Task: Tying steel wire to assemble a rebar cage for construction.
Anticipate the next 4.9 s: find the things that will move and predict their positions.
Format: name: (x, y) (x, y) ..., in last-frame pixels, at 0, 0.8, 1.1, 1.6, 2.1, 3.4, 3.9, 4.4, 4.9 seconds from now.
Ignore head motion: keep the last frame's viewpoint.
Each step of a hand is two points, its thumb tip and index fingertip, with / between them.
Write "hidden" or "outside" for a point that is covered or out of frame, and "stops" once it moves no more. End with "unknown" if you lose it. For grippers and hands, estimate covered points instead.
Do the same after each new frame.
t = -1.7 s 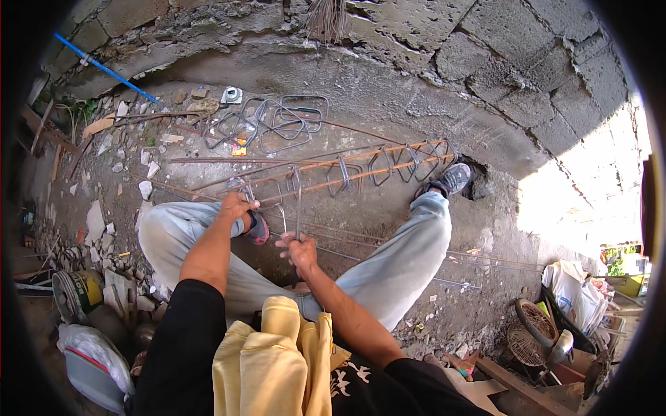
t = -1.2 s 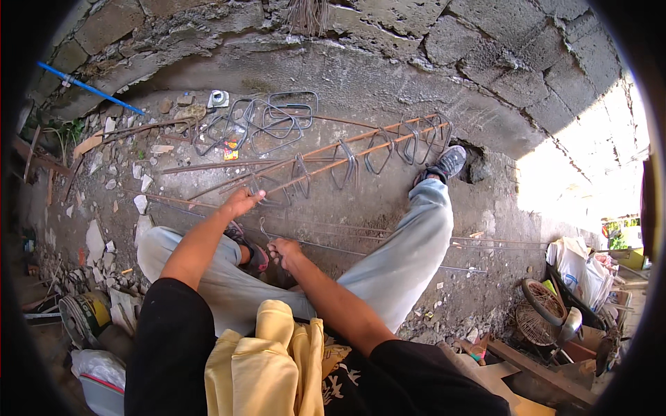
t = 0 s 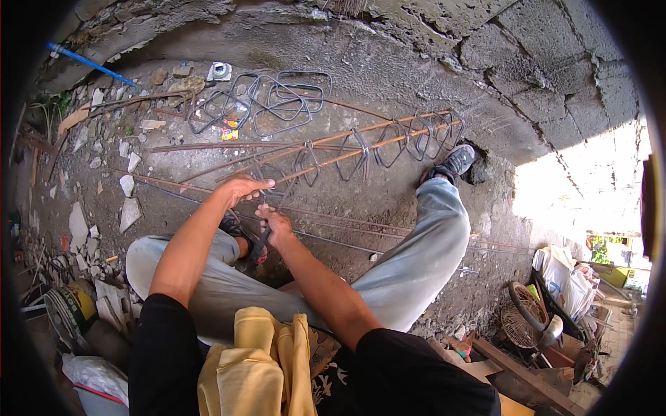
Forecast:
rebar cage with rectangular stirrups: (352, 154) (347, 149) (346, 150) (343, 148) (345, 148) (347, 152) (339, 147) (329, 157) (347, 152)
hooked metal wire-tying tool: (264, 224) (334, 203) (329, 192) (335, 183) (342, 178) (339, 203) (328, 165) (313, 178) (321, 207)
left hand: (273, 181)/(259, 192) (274, 172)/(264, 181) (275, 168)/(267, 177) (275, 167)/(267, 176) (274, 168)/(267, 175) (282, 181)/(271, 186) (283, 170)/(273, 179) (286, 173)/(280, 180) (275, 177)/(274, 185)
right hand: (261, 205)/(259, 206) (331, 211)/(333, 204) (329, 196)/(330, 186) (334, 190)/(335, 182) (343, 185)/(342, 178) (343, 212)/(334, 198) (337, 175)/(340, 172) (339, 189)/(337, 178) (332, 223)/(330, 218)

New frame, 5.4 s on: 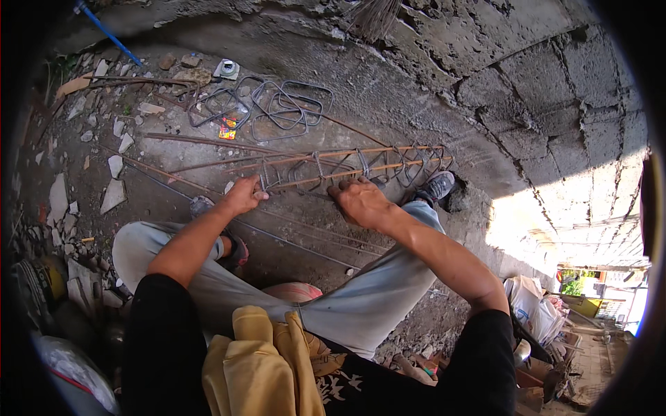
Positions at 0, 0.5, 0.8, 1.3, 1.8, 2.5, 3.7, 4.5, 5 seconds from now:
hooked metal wire-tying tool: (330, 191) (323, 186) (320, 185) (330, 153) (337, 180) (324, 145) (307, 221) (332, 167) (317, 199)
left hand: (267, 198)/(260, 187) (276, 194)/(259, 181) (275, 189)/(258, 179) (277, 186)/(259, 174) (275, 186)/(258, 175) (274, 185)/(259, 170) (272, 184)/(257, 168) (274, 183)/(258, 166) (272, 178)/(254, 163)
right hand: (345, 209)/(336, 194) (334, 196)/(333, 187) (327, 190)/(330, 181) (339, 161)/(346, 152) (354, 192)/(355, 187) (329, 152)/(345, 143) (321, 242)/(327, 231) (332, 190)/(344, 181) (329, 208)/(327, 218)

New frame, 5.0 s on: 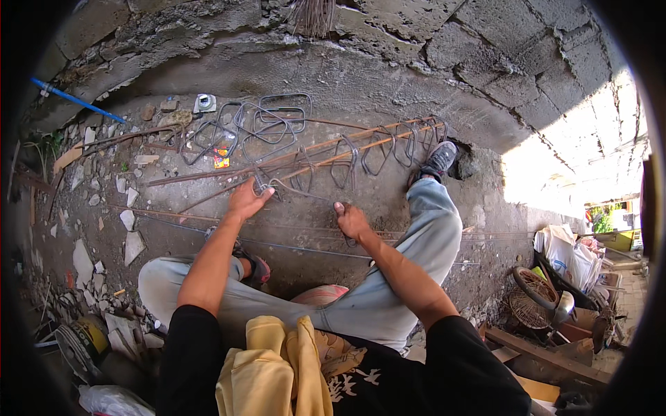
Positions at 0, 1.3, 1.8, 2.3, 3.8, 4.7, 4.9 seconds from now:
rebar cage with rectangular stirrups: (341, 157) (350, 149) (336, 155) (343, 151) (340, 178) (347, 175) (347, 175)
hooked metal wire-tying tool: (325, 201) (343, 220) (328, 238) stops
left hand: (276, 193)/(256, 183) (269, 187)/(249, 175) (257, 194)/(239, 179) (246, 180)/(234, 176) (237, 181)/(228, 176) (236, 373)/(250, 371) (367, 330)/(371, 334)
right hand: (338, 207)/(340, 217) (315, 233)/(318, 241) (370, 166)/(375, 170) (382, 141)/(377, 149) (451, 162)/(451, 159) (612, 224)/(637, 179) (608, 212)/(629, 176)

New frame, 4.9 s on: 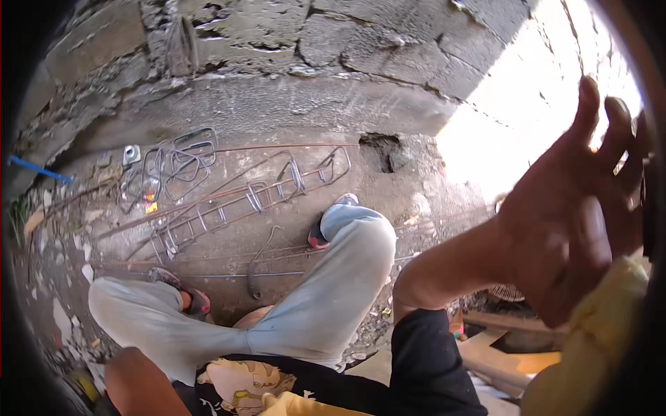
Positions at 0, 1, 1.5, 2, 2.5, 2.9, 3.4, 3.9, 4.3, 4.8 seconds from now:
long rebar rod with bent end: (208, 194) (208, 194) (218, 193) (170, 141) (69, 273) (107, 286) (166, 247) (192, 237) (199, 233) (210, 226)
left hand: (158, 323)/(169, 329) (200, 207)/(202, 207) (210, 202)/(210, 194) (167, 149)/(169, 146) (60, 287)/(60, 282) (97, 296)/(97, 291) (144, 260)/(147, 254) (159, 253)/(156, 242) (138, 219)/(144, 211) (201, 234)/(202, 231)
right hand: (491, 121)/(509, 41) (314, 157)/(317, 153) (272, 209)/(273, 202) (310, 164)/(313, 160) (312, 175)/(316, 174) (310, 182)/(314, 178) (255, 206)/(252, 198) (217, 226)/(220, 210) (243, 211)/(250, 204) (237, 197)/(242, 188)

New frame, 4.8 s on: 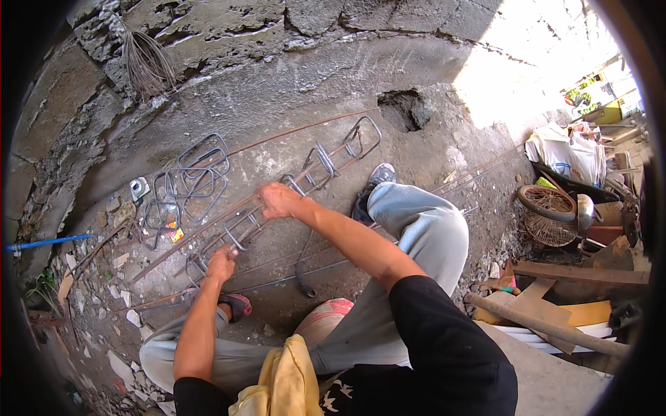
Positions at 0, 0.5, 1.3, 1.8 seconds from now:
rebar cage with rectangular stirrups: (279, 198) (282, 195) (290, 190) (291, 195)
long rebar rod with bent end: (237, 244) (241, 234) (254, 226) (255, 228)
left hand: (231, 255)/(231, 250) (233, 245)/(236, 237) (242, 234)/(246, 236) (242, 229)/(239, 243)
right hand: (257, 207)/(259, 195) (321, 150)/(325, 155) (339, 143)/(341, 155) (355, 138)/(348, 146)

